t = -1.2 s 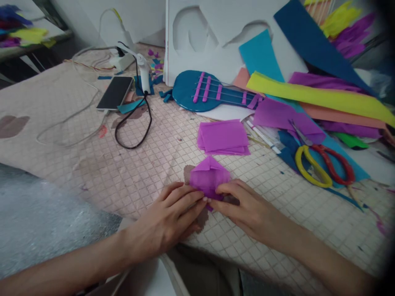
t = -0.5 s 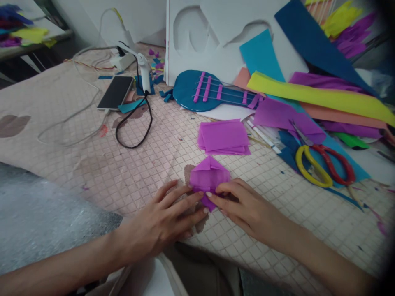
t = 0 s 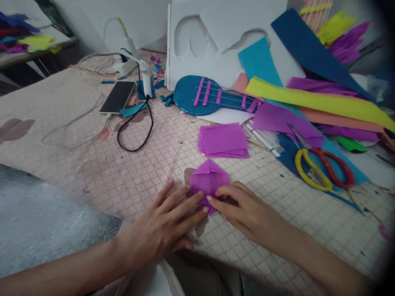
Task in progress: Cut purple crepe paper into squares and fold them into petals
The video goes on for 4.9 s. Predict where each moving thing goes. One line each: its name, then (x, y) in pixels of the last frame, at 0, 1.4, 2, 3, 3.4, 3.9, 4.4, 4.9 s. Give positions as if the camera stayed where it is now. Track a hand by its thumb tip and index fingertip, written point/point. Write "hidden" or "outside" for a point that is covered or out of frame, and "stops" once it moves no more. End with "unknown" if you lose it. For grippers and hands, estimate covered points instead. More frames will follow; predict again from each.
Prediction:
folded purple crepe paper piece: (209, 185) (209, 184) (208, 188) (207, 184) (208, 184) (210, 178) (209, 178) (243, 196)
left hand: (194, 245)/(207, 213) (197, 260)/(213, 229) (184, 236)/(192, 200) (205, 249)/(214, 217) (211, 239)/(217, 211) (216, 211)/(219, 210) (210, 207)/(213, 209) (207, 200)/(212, 198)
right hand: (227, 213)/(207, 202) (225, 213)/(206, 202) (224, 213)/(204, 203) (233, 203)/(216, 196) (241, 184)/(229, 177) (212, 164)/(205, 161) (219, 162)/(211, 156) (260, 190)/(255, 175)

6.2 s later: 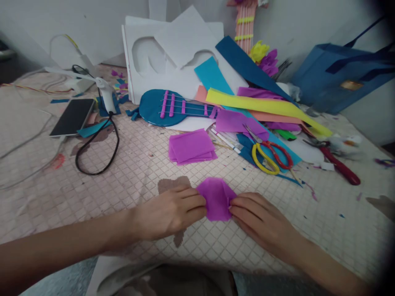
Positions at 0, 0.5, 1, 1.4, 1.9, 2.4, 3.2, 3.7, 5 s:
left hand: (199, 216)/(205, 216) (209, 215)/(209, 212) (208, 211)/(211, 210) (206, 213)/(206, 208) (207, 209)/(211, 212) (204, 207)/(209, 209) (205, 201)/(206, 205) (203, 199)/(205, 204) (204, 199)/(213, 201)
right hand: (240, 219)/(227, 214) (234, 213)/(228, 212) (235, 210)/(230, 211) (236, 208)/(233, 211) (236, 209)/(232, 211) (236, 209)/(232, 211) (234, 203)/(232, 207) (232, 202)/(233, 207) (233, 200)/(227, 203)

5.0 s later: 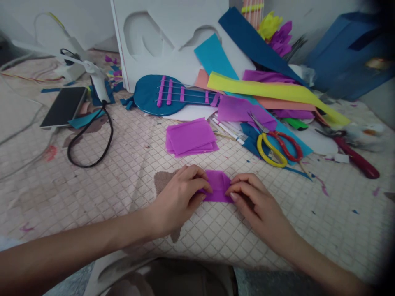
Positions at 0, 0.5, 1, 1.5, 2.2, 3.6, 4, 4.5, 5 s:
folded purple crepe paper piece: (217, 187) (218, 186) (218, 187) (216, 187) (216, 187) (217, 188) (217, 189) (201, 170) (210, 186)
left hand: (203, 193)/(213, 195) (211, 196)/(212, 194) (204, 193)/(212, 194) (198, 194)/(208, 194) (195, 188)/(210, 190) (210, 173)/(214, 163) (230, 179)/(233, 174) (199, 153)/(196, 152) (178, 198)/(182, 173)
right hand: (236, 195)/(229, 198) (230, 199)/(228, 199) (234, 197)/(231, 198) (238, 199)/(229, 198) (236, 200)/(229, 197) (239, 185)/(239, 185) (237, 178)/(238, 179) (217, 169)/(213, 154) (216, 175)/(208, 174)

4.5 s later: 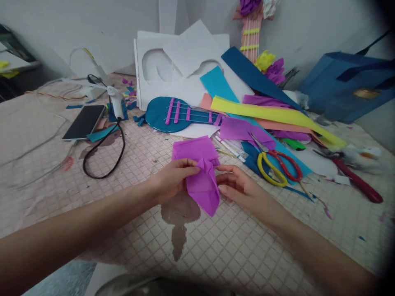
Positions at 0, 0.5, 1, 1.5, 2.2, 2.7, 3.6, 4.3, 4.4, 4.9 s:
folded purple crepe paper piece: (204, 187) (213, 202) (211, 201) (212, 198) stops
left hand: (202, 170)/(200, 169) (181, 213)/(186, 188) (194, 205)/(198, 207) (197, 202)/(200, 203) (192, 195)/(196, 197) (197, 194)/(196, 197) stops
right hand: (219, 187)/(216, 171) (219, 192)/(210, 190) (232, 219)/(222, 220) (230, 212)/(224, 214) (230, 209)/(226, 209) (228, 208)/(226, 208) (226, 206)/(228, 209) stops

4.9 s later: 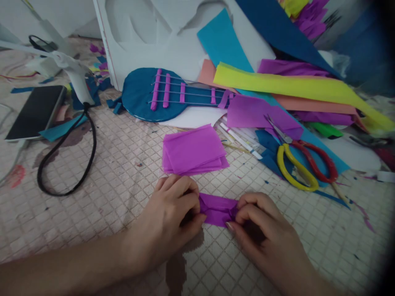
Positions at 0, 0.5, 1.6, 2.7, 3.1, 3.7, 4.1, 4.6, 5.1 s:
left hand: (199, 211)/(196, 218) (197, 211)/(198, 213) (198, 210)/(210, 219) (197, 211)/(213, 210) (203, 217)/(220, 212) (209, 234)/(216, 218) (204, 219)/(218, 212) (205, 212)/(211, 214) (210, 208)/(212, 210)
right hand: (236, 220)/(239, 228) (240, 221)/(240, 224) (242, 224)/(231, 225) (245, 223)/(234, 198) (245, 227)/(226, 210) (244, 231)/(229, 220) (239, 228)/(230, 218) (242, 217)/(235, 216) (240, 211)/(236, 216)

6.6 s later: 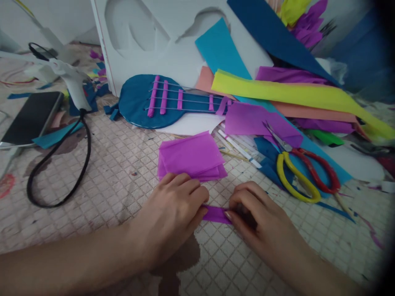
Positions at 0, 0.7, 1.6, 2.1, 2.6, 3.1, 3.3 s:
folded purple crepe paper piece: (215, 215) (216, 216) (211, 224) (203, 226) (208, 222) stops
left hand: (204, 207)/(202, 210) (206, 207)/(201, 212) (202, 214)/(204, 213) (193, 218)/(192, 216) (203, 230)/(200, 208) (192, 179)/(195, 198) (189, 180)/(193, 199)
right hand: (232, 209)/(233, 215) (234, 213)/(235, 220) (209, 216)/(214, 222) (221, 226)/(213, 224) (209, 226)/(220, 227) (207, 230)/(221, 225) (208, 226)/(222, 220)

